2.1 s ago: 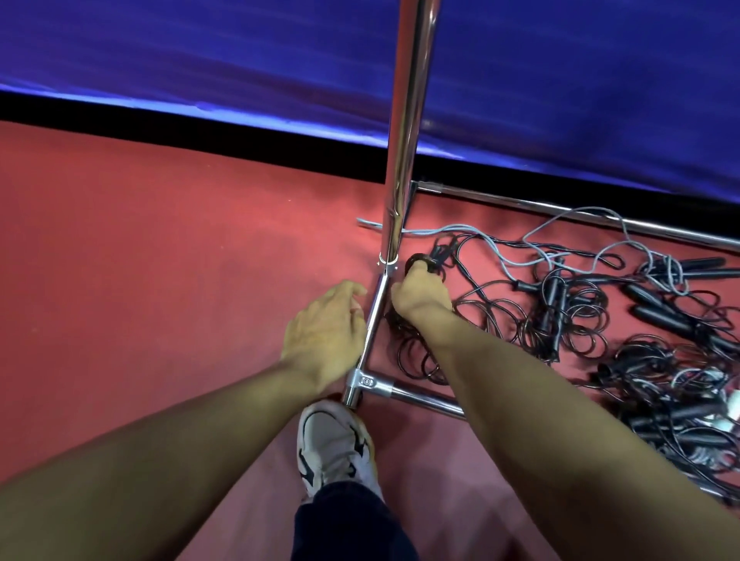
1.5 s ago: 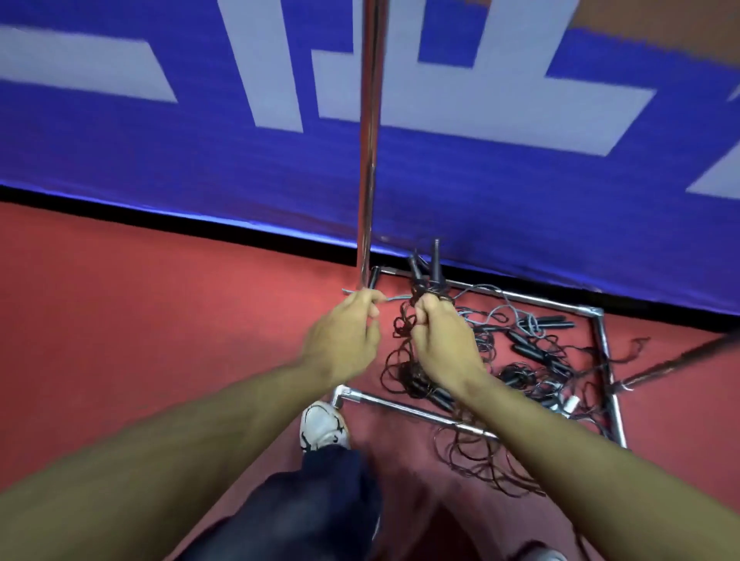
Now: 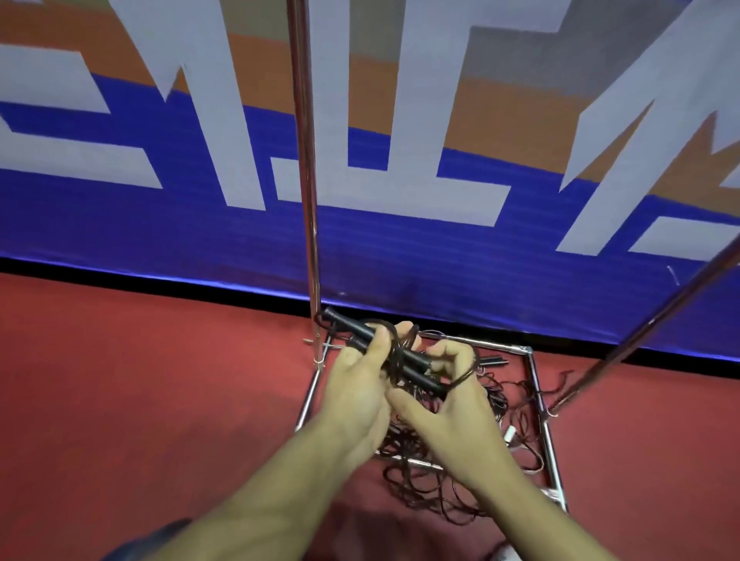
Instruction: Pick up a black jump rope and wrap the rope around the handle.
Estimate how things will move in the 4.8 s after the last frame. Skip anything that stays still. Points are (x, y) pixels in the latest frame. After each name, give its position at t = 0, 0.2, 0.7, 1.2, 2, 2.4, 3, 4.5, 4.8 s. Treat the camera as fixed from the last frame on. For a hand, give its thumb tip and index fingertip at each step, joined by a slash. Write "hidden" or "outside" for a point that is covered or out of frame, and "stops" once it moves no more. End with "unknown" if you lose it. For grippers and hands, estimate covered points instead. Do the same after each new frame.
black jump rope: (390, 353) (384, 354) (356, 345) (385, 350) (355, 367) (366, 380) (352, 422) (409, 385) (415, 409)
left hand: (383, 327)/(401, 328) (380, 323)/(396, 324) (366, 313)/(372, 321) (393, 325)/(389, 323) (377, 343)/(384, 342) (385, 375)/(391, 371) (388, 363)/(392, 372) (376, 343)/(391, 351) (380, 354)/(390, 367)
right hand: (385, 395)/(422, 354) (379, 395)/(419, 362) (437, 360)/(445, 393) (420, 391)/(408, 329) (460, 339)/(450, 345) (433, 379)/(431, 370) (499, 337)/(498, 329) (416, 402)/(410, 399) (435, 373)/(435, 370)

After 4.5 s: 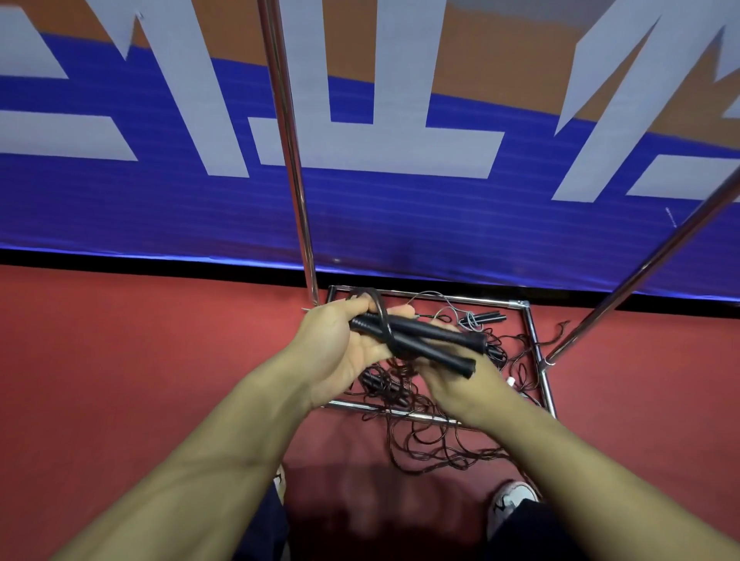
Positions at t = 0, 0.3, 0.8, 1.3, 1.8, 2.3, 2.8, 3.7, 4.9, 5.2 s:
black jump rope: (407, 339) (414, 361) (380, 339) (375, 311) (387, 314) (404, 320) (423, 317) (402, 312) (391, 380) (368, 319)
left hand: (371, 299)/(386, 306) (376, 311)/(386, 322) (328, 302)/(347, 315) (309, 300)/(335, 290) (325, 307)/(345, 301) (355, 309)/(377, 307) (411, 311)/(416, 333) (365, 270)/(368, 298) (371, 309)/(353, 353) (321, 268)/(328, 309)
right hand: (416, 355)/(409, 354) (432, 325)/(432, 322) (428, 314)/(424, 311) (381, 370)/(398, 369) (412, 348)/(408, 335) (424, 300)/(402, 356) (435, 297)/(422, 315) (414, 297)/(428, 357) (427, 322)/(436, 319) (387, 368)/(385, 358)

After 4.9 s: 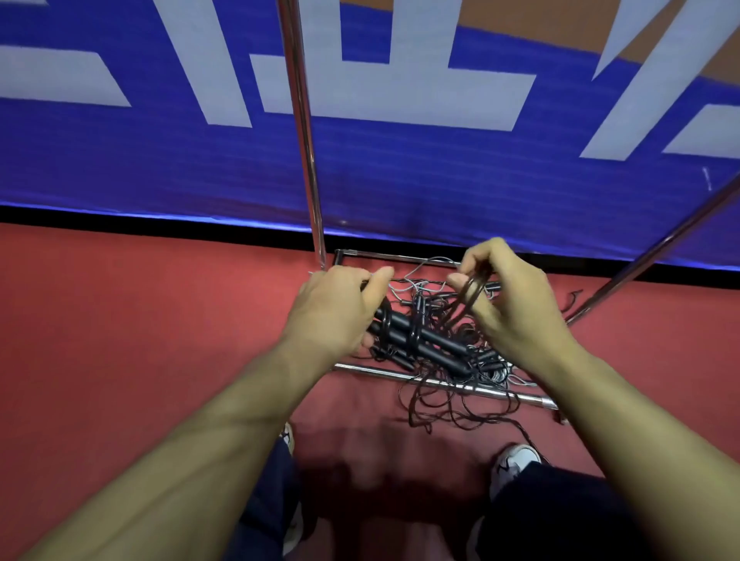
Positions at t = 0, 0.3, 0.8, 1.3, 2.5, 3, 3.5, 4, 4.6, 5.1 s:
black jump rope: (410, 339) (387, 274) (391, 271) (402, 269) (405, 329) (377, 270) (387, 266) (398, 271) (405, 301) (395, 300)
left hand: (389, 265)/(369, 311) (336, 217)/(342, 265) (334, 212)/(344, 262) (336, 215)/(354, 264) (378, 258)/(368, 306) (318, 213)/(332, 263) (324, 211)/(343, 260) (339, 216)/(353, 268) (358, 233)/(362, 283) (355, 233)/(354, 284)
right hand: (450, 279)/(462, 275) (408, 326)/(405, 315) (411, 299)/(399, 315) (429, 265)/(421, 307) (442, 281)/(451, 279) (395, 317)/(403, 318) (402, 287)/(395, 322) (426, 270)/(415, 328) (437, 314)/(419, 310) (423, 320)/(422, 307)

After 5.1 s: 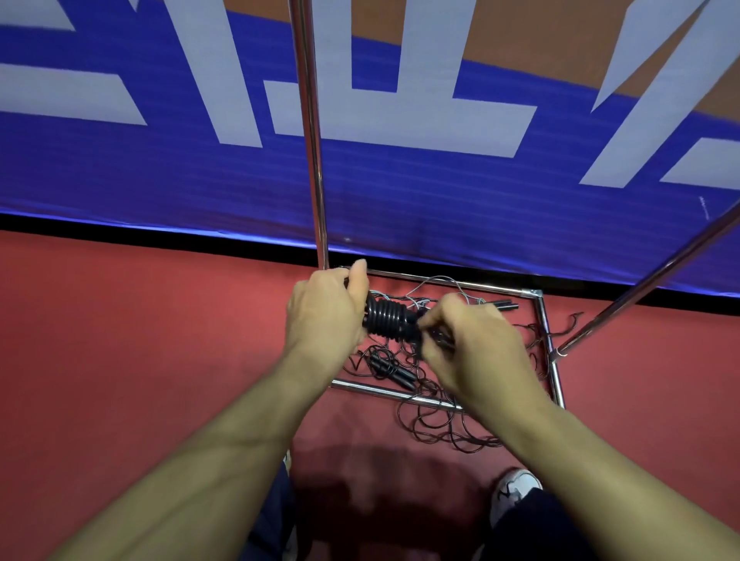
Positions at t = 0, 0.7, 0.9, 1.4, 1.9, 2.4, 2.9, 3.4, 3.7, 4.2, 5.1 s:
black jump rope: (399, 322) (384, 296) (391, 296) (388, 292) (404, 310) (355, 268) (372, 286) (400, 335) (392, 314) (373, 297) (390, 305)
left hand: (361, 255)/(359, 305) (324, 236)/(332, 286) (332, 239)/(343, 288) (325, 238)/(343, 285) (348, 249)/(362, 297) (283, 242)/(311, 269) (299, 239)/(325, 277) (356, 267)/(357, 312) (332, 250)/(338, 296) (301, 248)/(323, 285) (326, 241)/(339, 292)
right hand: (426, 342)/(425, 330) (394, 331)/(380, 343) (409, 327)/(389, 333) (407, 308)/(391, 325) (411, 312)/(402, 365) (410, 356)/(395, 358) (393, 361)/(422, 386) (455, 328)/(431, 310) (452, 315)/(438, 301) (411, 328)/(428, 334) (401, 330)/(408, 367)

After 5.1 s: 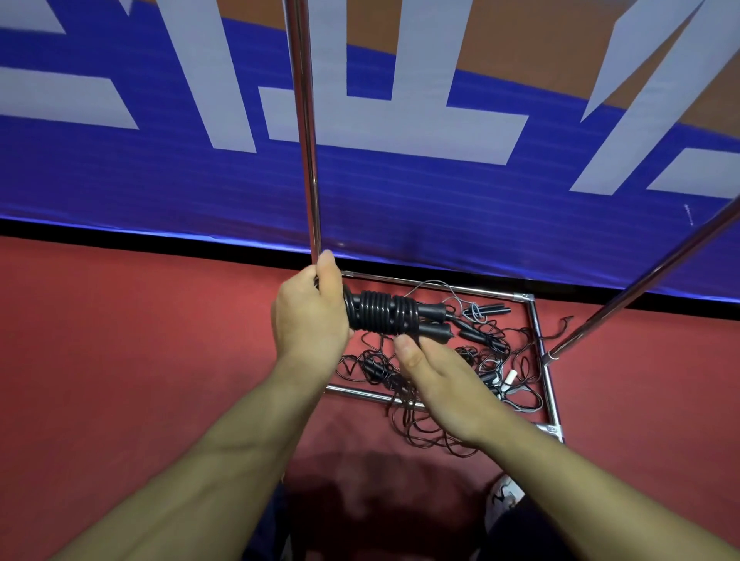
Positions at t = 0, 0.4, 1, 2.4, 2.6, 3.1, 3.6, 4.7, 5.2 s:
black jump rope: (387, 313) (352, 285) (386, 343) (373, 306) (382, 302) (400, 325) (389, 319) (372, 341) (368, 327)
left hand: (323, 249)/(336, 300) (272, 245)/(299, 278) (340, 266)/(334, 314) (295, 260)/(325, 252) (301, 260)/(331, 252) (339, 280)/(364, 289) (338, 275)/(358, 289) (329, 276)/(347, 289) (324, 267)/(341, 277)
right hand: (399, 339)/(405, 375) (383, 366)/(389, 400) (453, 329)/(439, 318) (406, 333)/(388, 342) (405, 323)/(396, 318) (425, 314)/(405, 376) (413, 320)/(408, 370) (407, 360)/(396, 358) (436, 317)/(425, 317)

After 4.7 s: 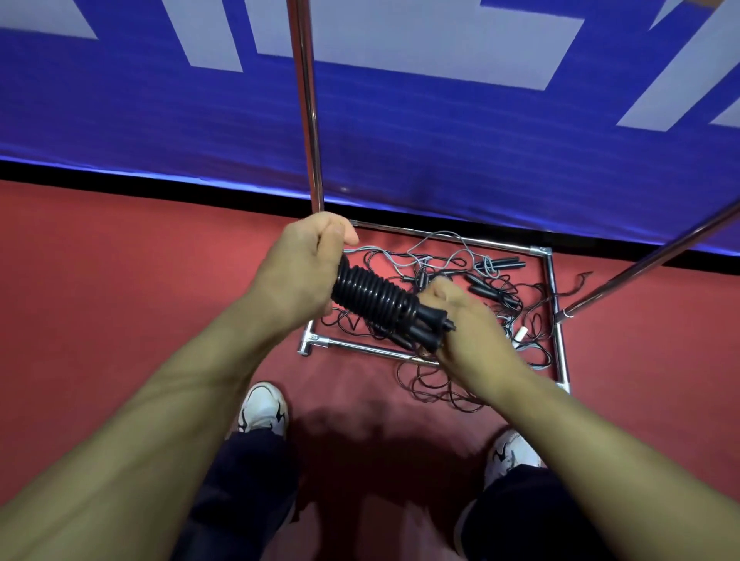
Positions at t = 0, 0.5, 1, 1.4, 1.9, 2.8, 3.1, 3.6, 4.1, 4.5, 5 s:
black jump rope: (382, 302) (377, 285) (369, 264) (369, 263) (366, 251) (388, 265) (386, 260) (332, 220) (343, 219) (354, 237) (356, 252)
left hand: (331, 224)/(353, 240) (325, 212)/(346, 225) (291, 199)/(319, 206) (293, 199)/(331, 197) (282, 201)/(319, 203) (309, 220)/(339, 225) (306, 196)/(340, 202) (239, 210)/(267, 198) (253, 210)/(279, 199) (278, 219)/(298, 211) (286, 220)/(311, 215)
right hand: (420, 323)/(408, 321) (459, 276)/(446, 275) (390, 322)/(414, 322) (403, 309)/(403, 307) (412, 287)/(397, 299) (427, 259)/(419, 318) (394, 296)/(401, 323) (411, 298)/(387, 305) (432, 281)/(411, 285) (424, 305)/(410, 305) (413, 304)/(403, 303)

